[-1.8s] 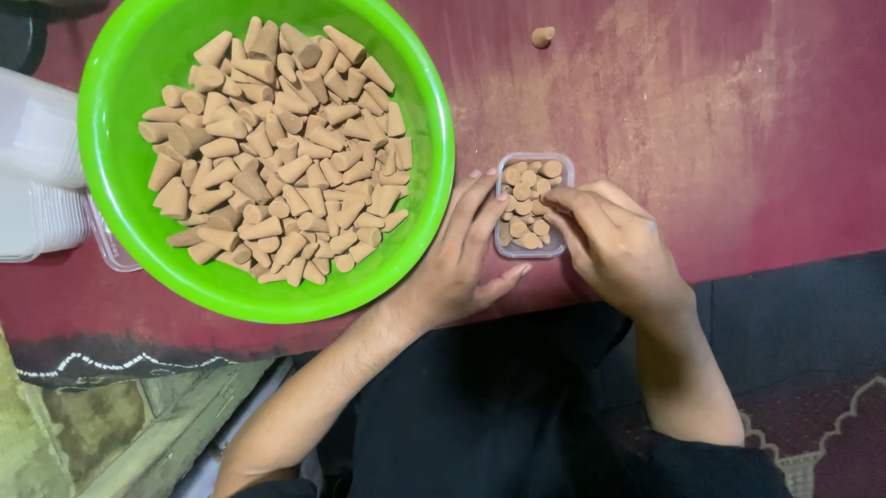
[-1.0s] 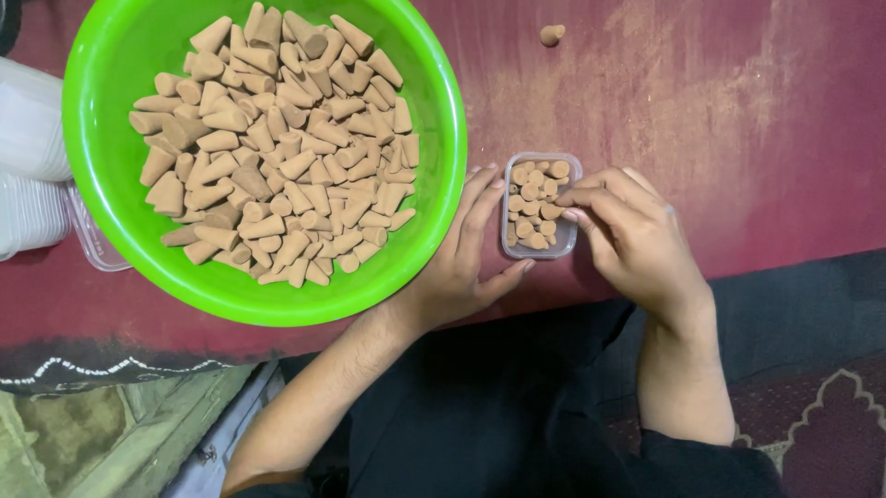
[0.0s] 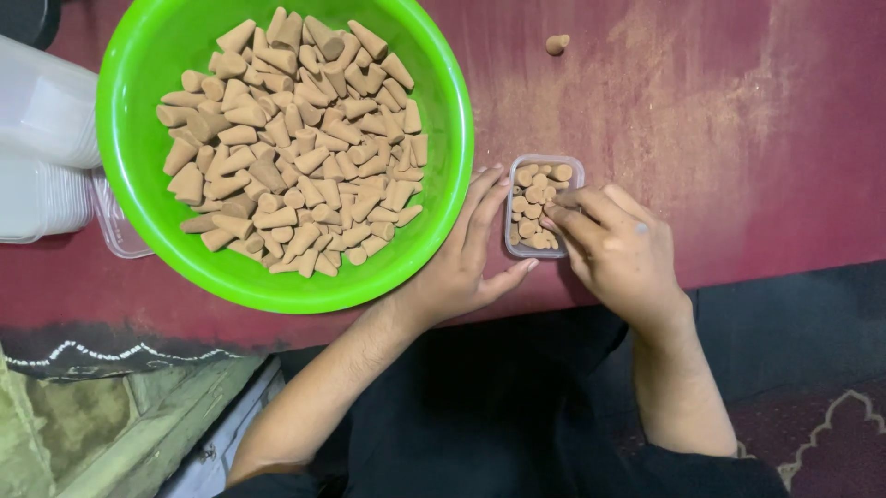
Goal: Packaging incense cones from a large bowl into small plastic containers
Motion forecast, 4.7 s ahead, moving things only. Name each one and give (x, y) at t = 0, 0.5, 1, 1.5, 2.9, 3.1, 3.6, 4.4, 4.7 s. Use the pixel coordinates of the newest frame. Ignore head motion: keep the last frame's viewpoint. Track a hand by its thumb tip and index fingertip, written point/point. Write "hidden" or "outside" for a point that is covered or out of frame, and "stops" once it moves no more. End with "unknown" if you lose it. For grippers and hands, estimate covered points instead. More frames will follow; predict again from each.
brown incense cone: (556, 44) (556, 44) (574, 137) (524, 173) (526, 165) stops
brown incense cone: hidden hidden hidden hidden hidden hidden (575, 243) (570, 196) (557, 187)
left hand: (538, 257)/(513, 179) (536, 265)/(510, 186) (538, 267)/(511, 185) (537, 260)/(510, 179) (375, 136)/(384, 139) (365, 150)/(393, 111) (569, 267)/(585, 245) (525, 228)/(534, 207) (530, 232)/(534, 197)
right hand: (559, 224)/(549, 220) (560, 67)/(582, 17) (583, 142)/(589, 108) (544, 188)/(526, 173) (610, 202)/(613, 200) (614, 199)/(615, 194) (585, 250)/(587, 227) (578, 216)/(582, 207) (575, 202)/(568, 193)

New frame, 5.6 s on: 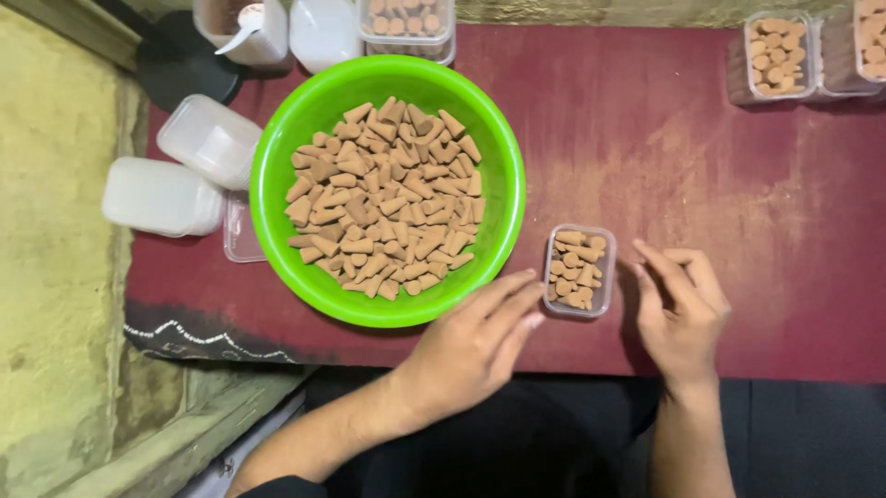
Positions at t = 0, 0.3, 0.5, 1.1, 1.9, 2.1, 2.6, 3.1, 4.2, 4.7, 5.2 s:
brown incense cone: hidden hidden hidden (580, 265) (597, 270) (597, 268) (597, 271) (594, 267) hidden hidden hidden
left hand: (536, 321)/(544, 285) (380, 201)/(391, 155) (381, 184)/(386, 173) (560, 272)/(584, 269) (590, 285)/(589, 269) (588, 278)/(595, 260) (581, 280)/(596, 268) (584, 281)/(591, 274) (379, 141)/(391, 119) (365, 138)/(366, 132) (420, 220)/(399, 214)
right hand: (639, 261)/(640, 242) (642, 276)/(642, 256) (641, 280)/(641, 260) (616, 289)/(620, 275) (605, 284)/(615, 276) (609, 280)/(606, 273) (604, 274)/(607, 266) (605, 272)/(606, 262) (612, 283)/(619, 260) (617, 290)/(625, 265) (634, 294)/(638, 272)

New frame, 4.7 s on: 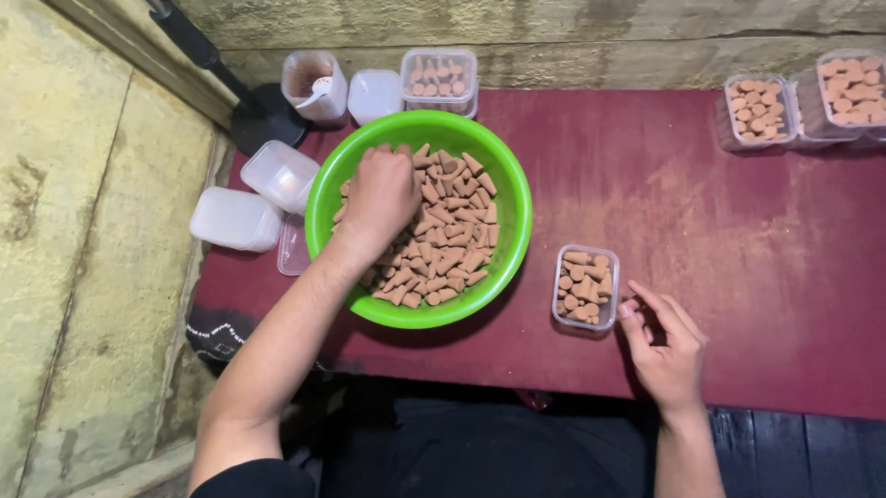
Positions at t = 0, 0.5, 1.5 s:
left hand: (401, 174)/(403, 170) (443, 237)/(426, 233) (532, 300)/(525, 263)
right hand: (624, 308)/(630, 285) (639, 311)/(642, 290) (661, 327)/(660, 321)

